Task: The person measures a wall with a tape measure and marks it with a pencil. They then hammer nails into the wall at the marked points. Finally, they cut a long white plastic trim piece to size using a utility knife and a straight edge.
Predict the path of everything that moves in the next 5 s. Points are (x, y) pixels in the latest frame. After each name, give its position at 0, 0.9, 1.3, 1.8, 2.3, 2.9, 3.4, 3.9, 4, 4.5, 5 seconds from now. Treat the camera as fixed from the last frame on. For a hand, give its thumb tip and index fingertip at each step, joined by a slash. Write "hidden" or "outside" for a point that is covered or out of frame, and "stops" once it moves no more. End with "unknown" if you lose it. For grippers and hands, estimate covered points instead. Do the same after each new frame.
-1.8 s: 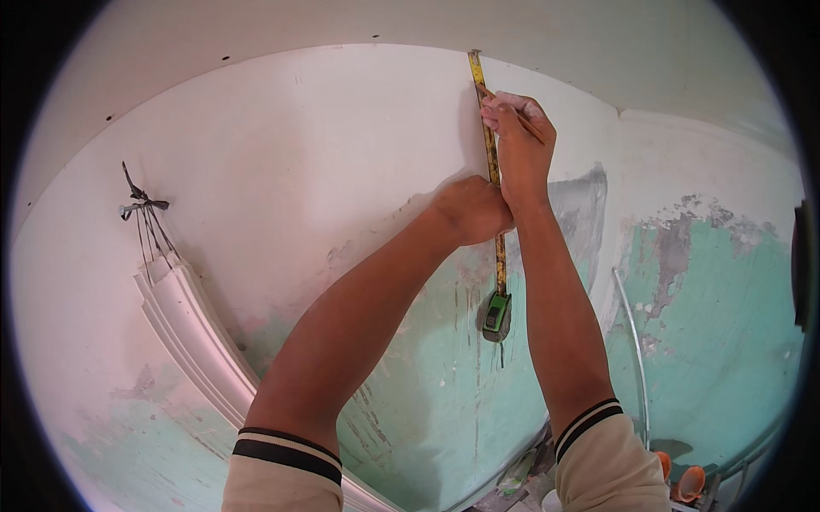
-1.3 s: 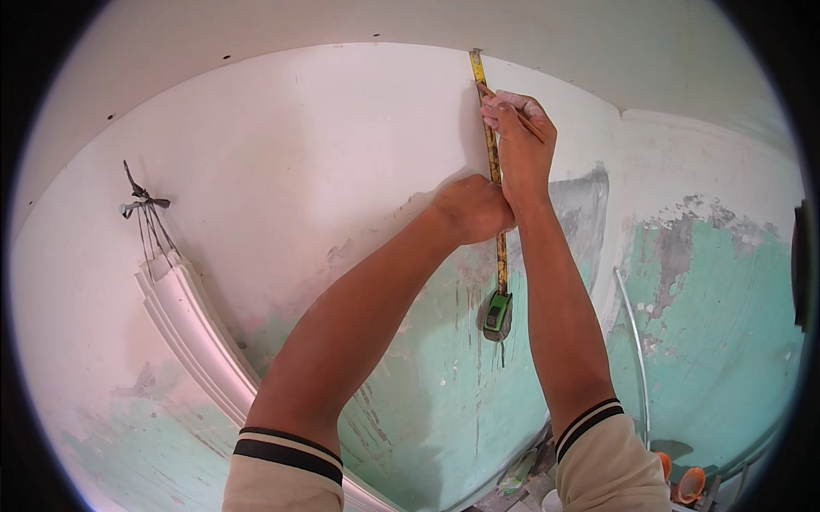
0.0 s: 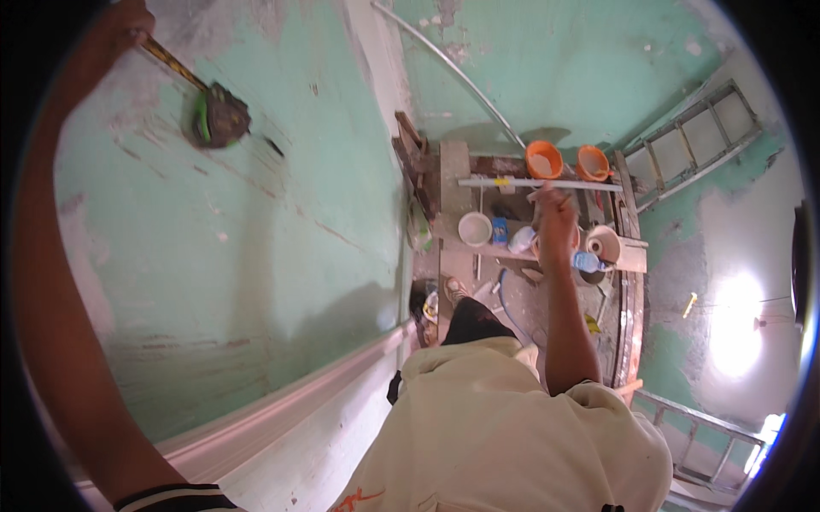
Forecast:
right hand: (547, 185)/(533, 201) (388, 15)/outside outside outside outside outside unknown

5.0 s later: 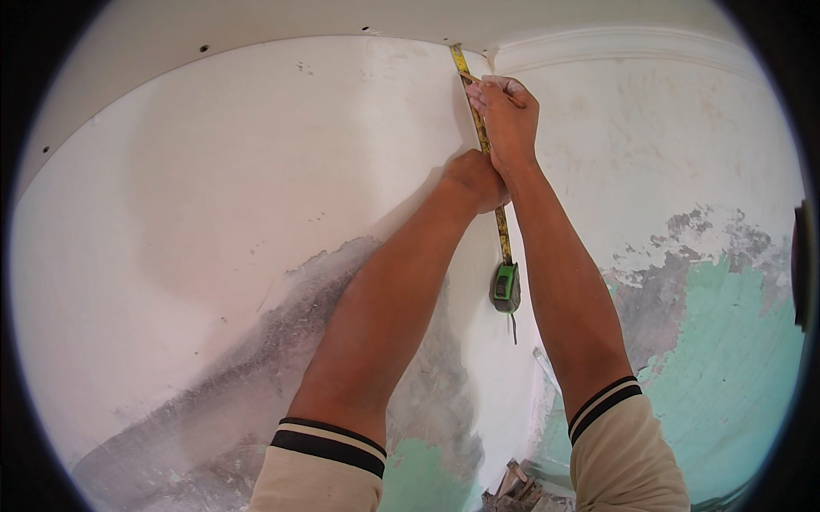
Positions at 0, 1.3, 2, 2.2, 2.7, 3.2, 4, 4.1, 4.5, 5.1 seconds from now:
green tape measure with yellow blade: (506, 287) (505, 287) (511, 286) (524, 300) (572, 472) hidden hidden hidden hidden hidden
wooden pencil: (487, 83) (498, 88) (578, 213) (557, 293) (593, 469) outside hidden hidden hidden hidden
left hand: (505, 192)/(495, 185) (501, 191)/(492, 186) (496, 194)/(495, 198) (518, 206)/(513, 206) (583, 433)/(584, 431) outside outside outside outside outside
right hand: (486, 85)/(479, 83) (490, 85)/(483, 82) (567, 210)/(555, 205) (520, 296)/(541, 280) (551, 476)/(576, 462) outside unknown

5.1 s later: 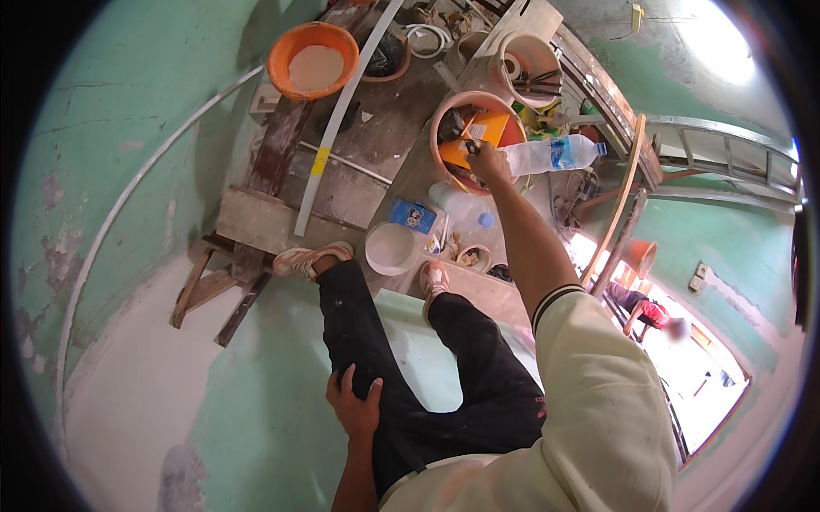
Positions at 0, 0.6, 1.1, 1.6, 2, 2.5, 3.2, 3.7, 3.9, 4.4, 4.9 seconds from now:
claw hammer with orange and black handle: (470, 143) (479, 144) (468, 150) (496, 156) (369, 309) (339, 332) (335, 330) (328, 332) (317, 331) (266, 346) (256, 343)
small blue box: (413, 216) (413, 216) (413, 216) (413, 216) (413, 216) (413, 216) (398, 212) (400, 215) (393, 201) (277, 133) (278, 128)
right hand: (469, 159)/(484, 152) (479, 157)/(493, 156) (455, 171)/(470, 159) (475, 179)/(493, 167) (393, 347)/(394, 323) (401, 230)/(390, 213) (401, 228)/(387, 198) (400, 236)/(380, 210) (383, 229)/(370, 198) (266, 162)/(250, 140) (298, 204)/(297, 195)

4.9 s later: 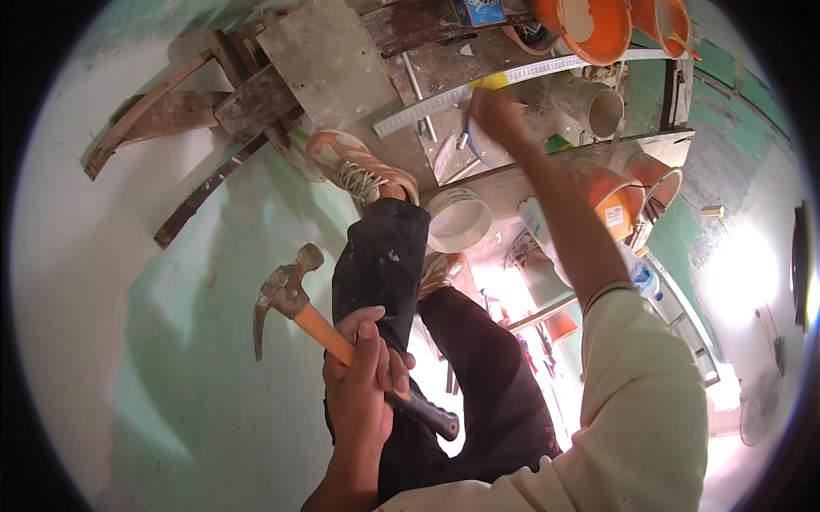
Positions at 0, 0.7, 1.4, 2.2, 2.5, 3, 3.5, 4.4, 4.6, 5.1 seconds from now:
claw hammer with orange and black handle: (348, 355) (411, 347) (619, 330) (616, 280) (617, 264) (622, 271) (643, 273) hidden hidden (742, 459)
small white plastic tub: (457, 220) (421, 105) (339, 47) stops
left hand: (366, 324)/(380, 317) (423, 311)/(428, 297) (644, 302)/(606, 276) (621, 248)/(602, 243) (618, 236)/(602, 234) (621, 242)/(607, 241) (644, 253)/(629, 243) unknown
right hand: (467, 108)/(473, 95) (490, 123)/(488, 113) (632, 327)/(606, 323) (670, 189)/(672, 189) (655, 181)/(657, 180) (660, 182)/(659, 183) (691, 196)/(690, 193) unknown

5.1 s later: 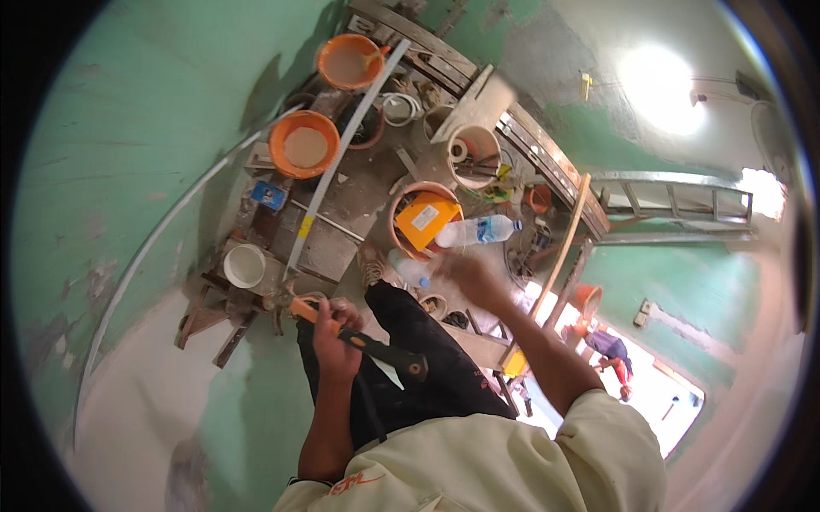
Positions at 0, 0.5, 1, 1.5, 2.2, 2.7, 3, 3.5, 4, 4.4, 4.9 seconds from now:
claw hammer with orange and black handle: (343, 333) (266, 484) hidden hidden hidden hidden hidden hidden hidden hidden hidden
left hand: (318, 301)/(339, 311) (209, 505)/(232, 453) unknown
right hand: (445, 272)/(436, 271) outside/(318, 505) unknown

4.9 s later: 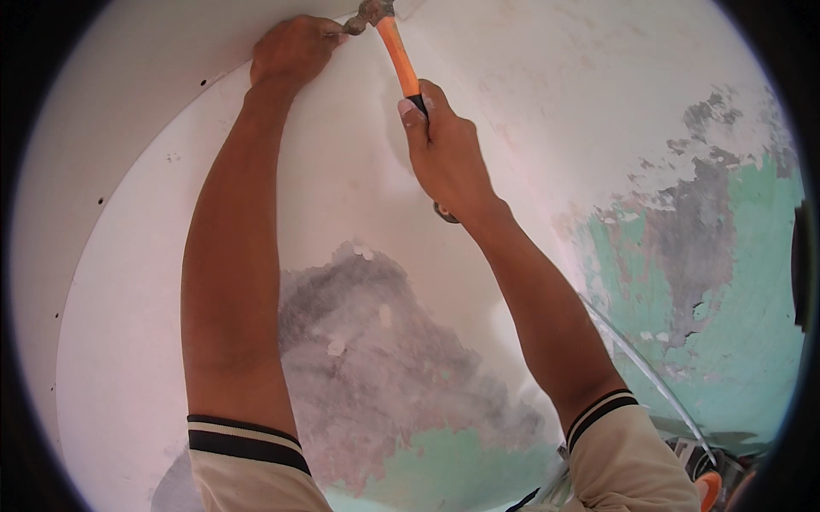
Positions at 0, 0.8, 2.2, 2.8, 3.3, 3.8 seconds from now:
claw hammer with orange and black handle: (407, 79) (411, 78) (507, 139) (388, 454) outside hidden
left hand: (337, 37)/(338, 38) (336, 40)/(337, 40) (329, 45)/(329, 43) (288, 494)/(343, 422) outside unknown
right hand: (412, 107)/(425, 88) (416, 110)/(427, 93) (478, 181)/(490, 163) (357, 476)/(365, 466) outside unknown

